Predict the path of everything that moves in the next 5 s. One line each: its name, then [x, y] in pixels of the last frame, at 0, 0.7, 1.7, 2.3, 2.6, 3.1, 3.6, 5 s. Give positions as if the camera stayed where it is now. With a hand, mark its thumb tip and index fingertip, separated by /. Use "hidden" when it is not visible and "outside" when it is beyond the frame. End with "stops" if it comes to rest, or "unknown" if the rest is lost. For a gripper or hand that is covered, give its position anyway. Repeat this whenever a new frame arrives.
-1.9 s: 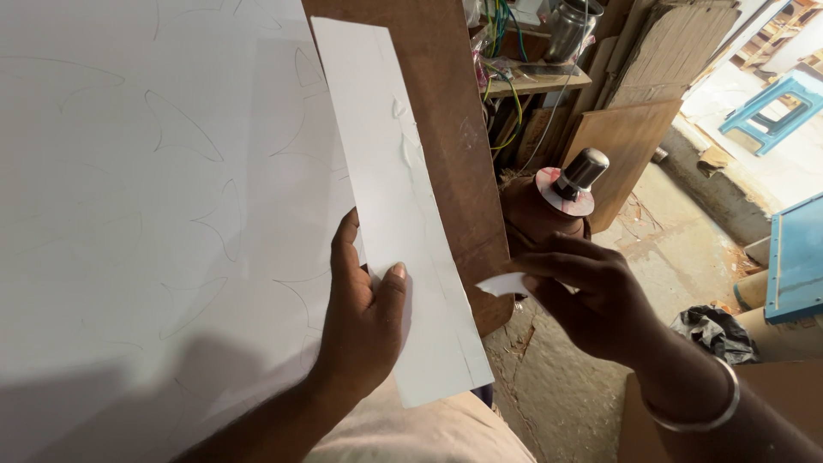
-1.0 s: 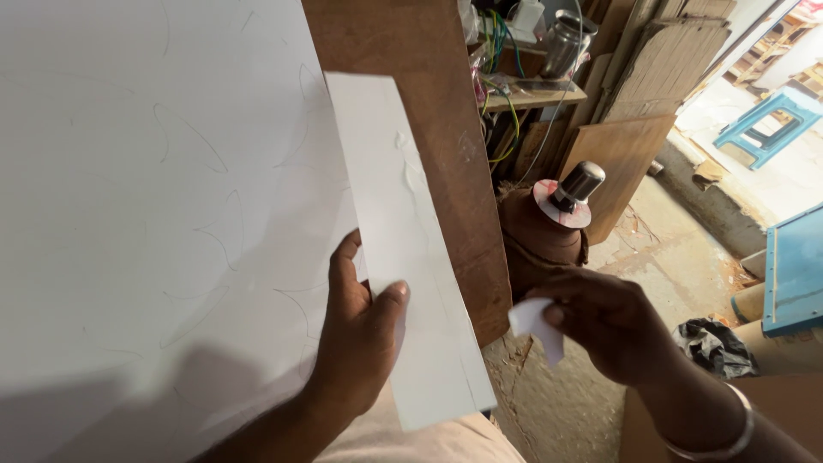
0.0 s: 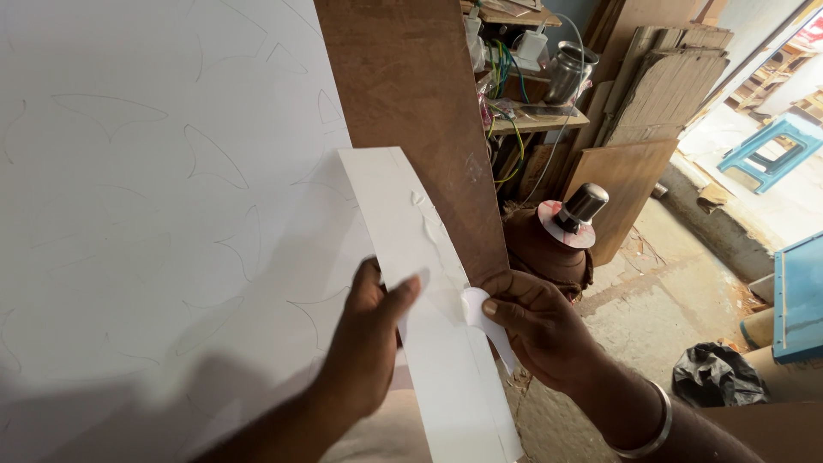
small white scrap spreader: [484, 319] [492, 187] [455, 139] [468, 172] [433, 203] [468, 292] [444, 149] [443, 135]
left hand: [415, 280]/[418, 261] [403, 207]/[389, 166] [420, 228]/[403, 172] [416, 233]/[398, 175] [411, 232]/[389, 178] [407, 233]/[387, 183] [412, 243]/[392, 188] [412, 243]/[393, 185]
right hand: [491, 303]/[475, 296] [511, 193]/[503, 189] [483, 137]/[475, 129] [483, 174]/[471, 165] [464, 194]/[448, 196] [497, 278]/[480, 274] [467, 144]/[460, 136] [460, 142]/[455, 142]

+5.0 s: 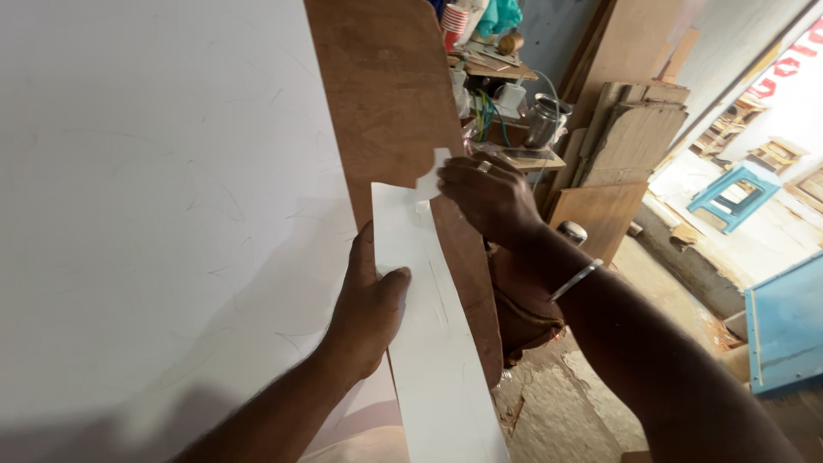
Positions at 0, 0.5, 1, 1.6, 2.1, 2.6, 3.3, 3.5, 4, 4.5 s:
small white scrap spreader: [433, 176] [417, 193] [416, 234] [443, 334] [443, 236] [464, 256] [460, 298] [475, 326] [419, 213] [460, 367]
left hand: [405, 277]/[387, 222] [401, 277]/[378, 225] [397, 277]/[375, 225] [394, 271]/[370, 222] [394, 271]/[371, 221] [393, 270]/[368, 218] [392, 267]/[366, 214] [393, 268]/[368, 217] [402, 274]/[379, 218] [399, 271]/[378, 220]
right hand: [450, 183]/[444, 183] [439, 201]/[431, 194] [440, 235]/[430, 234] [483, 332]/[450, 332] [462, 234]/[456, 230] [475, 258]/[476, 252] [473, 305]/[463, 299] [485, 312]/[477, 306] [443, 216]/[443, 213] [497, 358]/[469, 353]

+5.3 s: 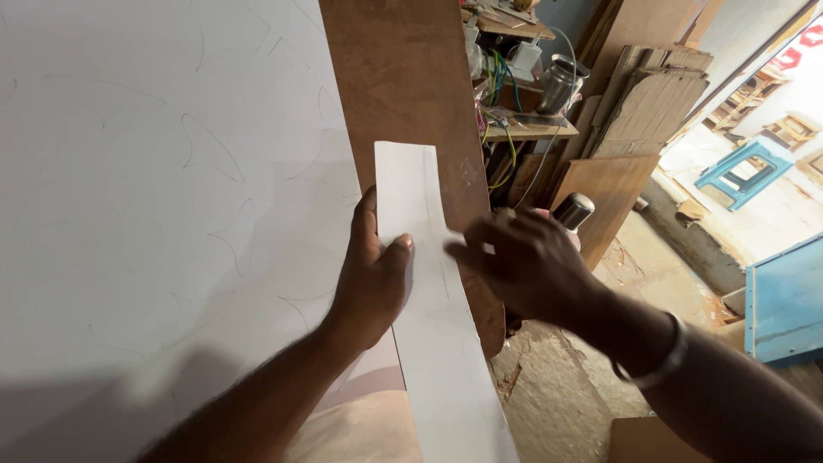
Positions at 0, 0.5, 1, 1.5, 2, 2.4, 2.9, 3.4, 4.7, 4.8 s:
long white laminate strip: [430, 306] [424, 302] [426, 305] [424, 303] [422, 304] [414, 305] [400, 290] [400, 295] stops
small white scrap spreader: [477, 396] [482, 421] [485, 235] [417, 143] [426, 137] [395, 191] [479, 394] [568, 367] [555, 375] [554, 396]
left hand: [406, 243]/[388, 186] [399, 238]/[377, 184] [392, 237]/[367, 188] [390, 237]/[364, 188] [390, 237]/[363, 188] [381, 241]/[358, 184] [364, 235]/[334, 184] stops
right hand: [466, 251]/[455, 247] [521, 432]/[495, 421] [501, 225]/[494, 222] [431, 163]/[428, 159] [436, 149]/[437, 154] [412, 190]/[408, 189] [500, 418]/[490, 403] [586, 361]/[579, 351] [568, 375]/[559, 363] [567, 375]/[554, 366]

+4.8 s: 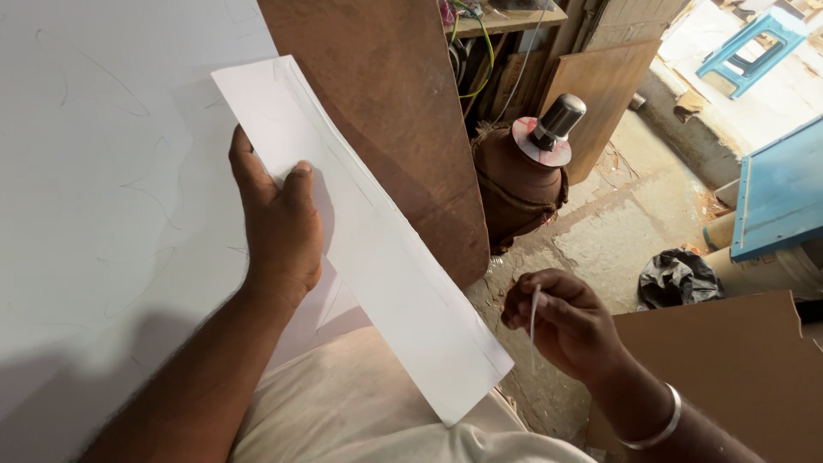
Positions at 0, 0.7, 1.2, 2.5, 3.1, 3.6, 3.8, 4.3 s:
long white laminate strip: [361, 238] [364, 236] [349, 227] [345, 226] [378, 174] [560, 128] [575, 107] [435, 148]
small white scrap spreader: [534, 322] [521, 276] [508, 315] hidden hidden hidden hidden hidden
large white sheet with pencil marks: [103, 152] [103, 152] [103, 152] [103, 152] [103, 152] [103, 152] [103, 152] [58, 148]
left hand: [303, 172]/[261, 119] [298, 167]/[249, 119] [294, 172]/[238, 118] [286, 170]/[225, 117] [317, 182]/[246, 140] [404, 239]/[400, 235] [340, 214]/[351, 174] [286, 204]/[370, 151]
right hand: [546, 300]/[533, 291] [532, 262]/[523, 259] [512, 323]/[510, 315] [497, 316]/[500, 313] [439, 285]/[409, 251] [574, 139]/[561, 129] [575, 126]/[557, 121] [459, 138]/[449, 134]

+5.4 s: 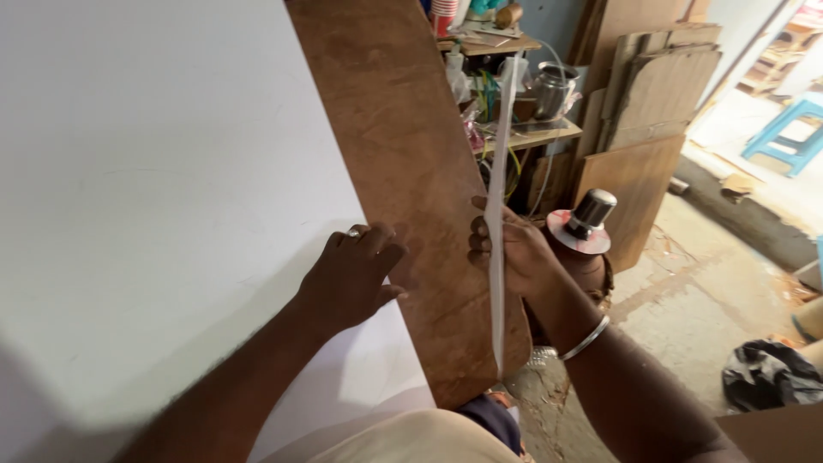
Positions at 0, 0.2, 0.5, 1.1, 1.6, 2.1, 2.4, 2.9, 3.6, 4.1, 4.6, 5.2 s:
long white laminate strip: [496, 216] [496, 228] [484, 235] [470, 224] [477, 231] [474, 229] [473, 227] [469, 227] [458, 201] [474, 219] [463, 221] [462, 229]
large white sheet with pencil marks: [180, 247] [197, 246] stops
left hand: [400, 296]/[401, 251] [453, 272]/[439, 224] [466, 214]/[459, 217] [448, 181]/[417, 217] [457, 188]/[426, 220] [450, 187]/[422, 219] [450, 185]/[421, 218] [445, 185]/[420, 216] [428, 182]/[421, 209] [447, 212]/[438, 227] [436, 212]/[427, 224] [434, 209]/[415, 234]
right hand: [488, 219]/[473, 203] [491, 219]/[460, 207] [474, 235]/[457, 249] [530, 199]/[545, 146] [558, 168]/[560, 129] [525, 217]/[528, 179] [524, 233]/[523, 200] [511, 267]/[500, 240] [580, 316]/[530, 235] [549, 312]/[508, 233] [506, 328]/[490, 249] [515, 283]/[560, 241]

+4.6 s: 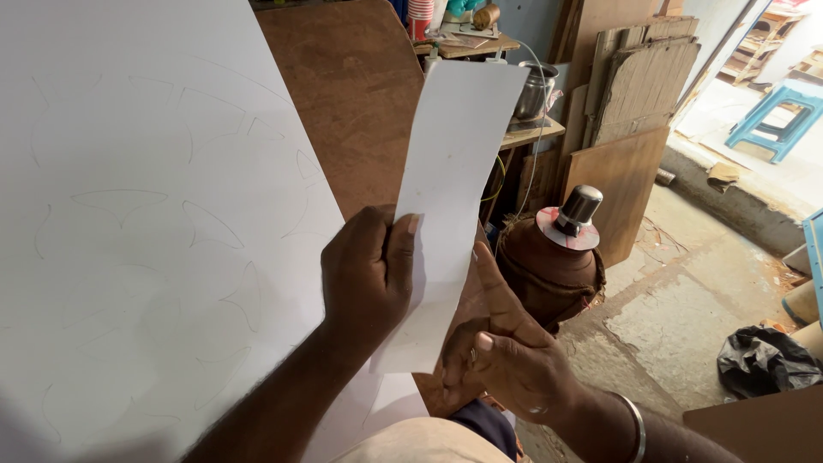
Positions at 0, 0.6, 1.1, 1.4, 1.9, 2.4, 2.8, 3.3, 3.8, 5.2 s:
long white laminate strip: [440, 225] [440, 233] [435, 242] [421, 215] [401, 225] [394, 225] [386, 224] [381, 230] [377, 221] [413, 240]
left hand: [412, 218]/[405, 229] [411, 215]/[394, 241] [409, 213]/[401, 235] [390, 207]/[387, 229] [374, 206]/[375, 227] [367, 207]/[371, 234] [355, 205]/[360, 239] [346, 211]/[352, 249] [346, 202]/[349, 240] [359, 201]/[385, 211]
right hand: [488, 329]/[472, 251] [495, 284]/[531, 241] [487, 339]/[523, 313] [557, 307]/[547, 237] [489, 264]/[507, 229] [492, 288]/[506, 251] [488, 320]/[500, 280] [528, 320]/[529, 321] [532, 310]/[526, 315] [471, 319]/[452, 321]

